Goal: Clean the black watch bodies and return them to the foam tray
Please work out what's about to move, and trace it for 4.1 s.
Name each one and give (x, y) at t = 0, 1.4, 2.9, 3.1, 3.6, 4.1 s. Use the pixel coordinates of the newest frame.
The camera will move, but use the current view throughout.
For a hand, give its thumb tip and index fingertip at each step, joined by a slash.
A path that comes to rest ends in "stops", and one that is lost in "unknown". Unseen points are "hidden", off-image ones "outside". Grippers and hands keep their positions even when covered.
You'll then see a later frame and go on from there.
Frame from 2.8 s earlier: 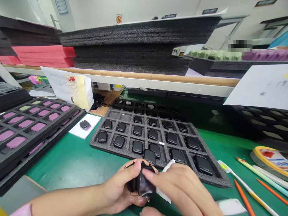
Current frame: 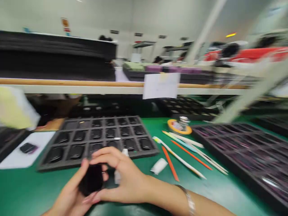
black watch body: (92, 179) (90, 187) (91, 180) (94, 181) (93, 181) (91, 185)

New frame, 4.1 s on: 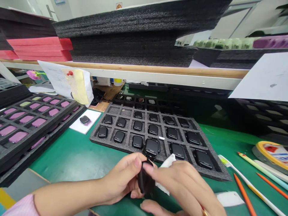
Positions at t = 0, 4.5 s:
right hand: (143, 199)/(141, 163) (136, 103)/(136, 101)

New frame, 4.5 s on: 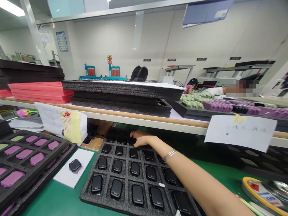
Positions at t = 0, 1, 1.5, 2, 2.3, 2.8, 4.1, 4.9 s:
stack of black watch bodies: (132, 141) (157, 145) (167, 145) (170, 174) outside outside outside outside
right hand: (131, 141)/(131, 137) (156, 147)/(154, 143) (165, 145)/(164, 142) (160, 178)/(160, 159) outside/(163, 194) outside/(169, 193) outside/(162, 195) outside/(161, 200)

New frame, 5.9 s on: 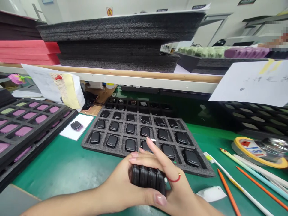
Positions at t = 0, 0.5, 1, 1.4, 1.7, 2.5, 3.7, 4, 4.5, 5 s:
stack of black watch bodies: (148, 179) (145, 179) (146, 182) (148, 183) (152, 178) (151, 173) (150, 173) (151, 173) (153, 175) (153, 177)
left hand: (169, 203)/(159, 170) (165, 206)/(161, 170) (163, 206)/(165, 171) (163, 205)/(167, 168) (159, 204)/(148, 144) (159, 192)/(154, 161) (159, 186)/(152, 158) (167, 209)/(153, 160) outside/(156, 162) (154, 174)/(154, 159)
right hand: (139, 196)/(146, 139) (137, 198)/(135, 151) (138, 204)/(134, 153) (136, 201)/(140, 136) (135, 186)/(154, 129) (137, 183)/(152, 136) (139, 178)/(151, 136) (136, 183)/(153, 133) (138, 186)/(155, 132) (142, 182)/(149, 140)

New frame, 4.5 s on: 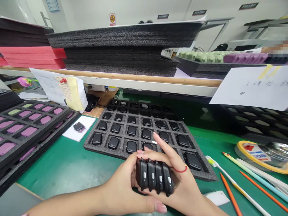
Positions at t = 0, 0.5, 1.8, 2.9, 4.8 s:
stack of black watch bodies: (154, 176) (154, 178) (144, 181) (153, 179) (141, 177)
left hand: outside/(157, 164) (155, 175)/(155, 160) (164, 204)/(151, 166) outside/(143, 139) (143, 173)/(151, 166)
right hand: (140, 187)/(156, 134) (143, 183)/(150, 142) (184, 174)/(166, 135) (141, 181)/(159, 131) (143, 211)/(142, 166)

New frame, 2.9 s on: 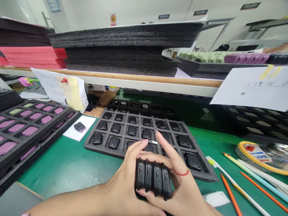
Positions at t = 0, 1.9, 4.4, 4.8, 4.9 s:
stack of black watch bodies: (153, 178) (141, 176) (137, 178) (132, 175) (133, 174)
black watch body: hidden hidden (146, 178) (146, 184) (148, 186)
left hand: outside/(144, 139) (143, 172)/(151, 166) (137, 153)/(153, 169) (142, 164)/(147, 173) (142, 160)/(147, 171)
right hand: (141, 181)/(159, 131) (143, 210)/(142, 166) unknown

